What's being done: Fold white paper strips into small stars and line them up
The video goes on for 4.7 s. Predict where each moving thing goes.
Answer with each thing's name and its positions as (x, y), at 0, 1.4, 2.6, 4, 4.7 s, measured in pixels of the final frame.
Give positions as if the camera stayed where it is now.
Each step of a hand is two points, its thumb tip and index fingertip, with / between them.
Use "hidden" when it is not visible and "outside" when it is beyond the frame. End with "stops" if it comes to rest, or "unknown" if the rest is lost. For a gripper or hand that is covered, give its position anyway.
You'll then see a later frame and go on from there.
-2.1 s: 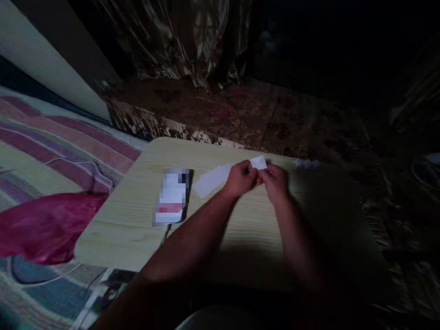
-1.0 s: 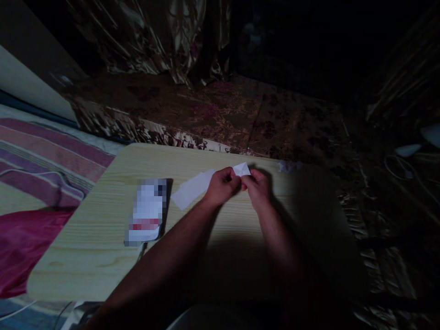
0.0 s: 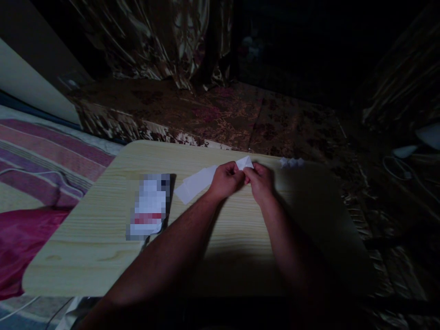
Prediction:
small folded white paper: (244, 163) (244, 165) (246, 165) (240, 171) (238, 172)
left hand: (244, 174)/(238, 178) (243, 174)/(238, 178) (245, 175)/(239, 179) (236, 164)/(235, 162) (236, 163)/(237, 162)
right hand: (245, 170)/(246, 175) (245, 172)/(246, 174) (245, 171)/(245, 172) (243, 172)/(244, 170) (243, 174)/(241, 166)

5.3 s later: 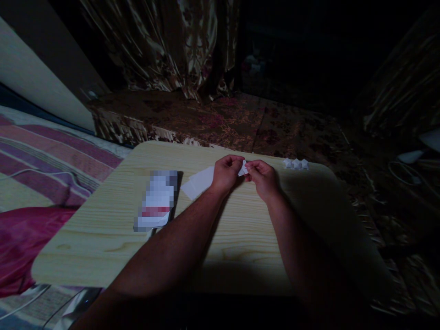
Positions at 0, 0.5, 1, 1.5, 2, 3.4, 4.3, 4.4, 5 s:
left hand: (243, 160)/(243, 160) (245, 161)/(245, 161) (245, 161)/(244, 161) (245, 162)/(245, 162) (247, 166)/(246, 164) stops

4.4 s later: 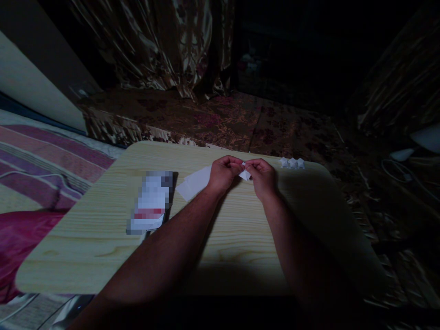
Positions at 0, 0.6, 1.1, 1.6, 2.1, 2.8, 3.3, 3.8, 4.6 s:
right hand: (247, 164)/(247, 164) (245, 165)/(246, 166) (244, 166)/(245, 164) (242, 168)/(243, 169) (241, 168)/(242, 171) (239, 170)/(241, 171) (242, 169)/(243, 170) (245, 168)/(245, 169) (244, 168)/(246, 167)

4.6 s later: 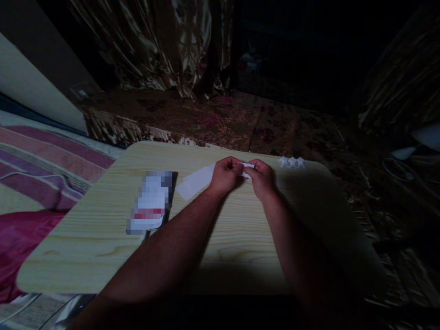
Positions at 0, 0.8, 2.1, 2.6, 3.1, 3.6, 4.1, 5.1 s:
small folded white paper: (247, 170) (247, 172) (246, 166) (247, 166) (247, 170) (247, 173) (246, 169) (240, 161)
left hand: (244, 165)/(242, 167) (245, 166)/(242, 168) (242, 162)/(240, 165) (243, 163)/(241, 165) (244, 165)/(242, 168) (244, 166)/(242, 168) (248, 170)/(242, 164) (242, 165)/(235, 156)

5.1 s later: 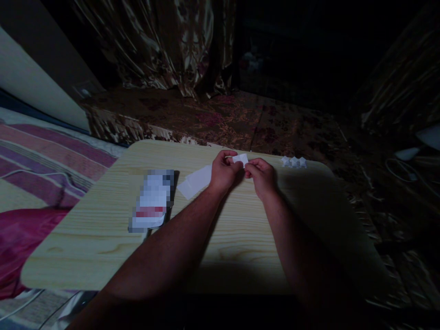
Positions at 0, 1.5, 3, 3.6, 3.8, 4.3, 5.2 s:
left hand: (243, 164)/(236, 155) (245, 164)/(241, 168) (244, 166)/(242, 170) (242, 165)/(242, 170) (243, 166)/(242, 170) (242, 163)/(240, 169) (247, 162)/(244, 165)

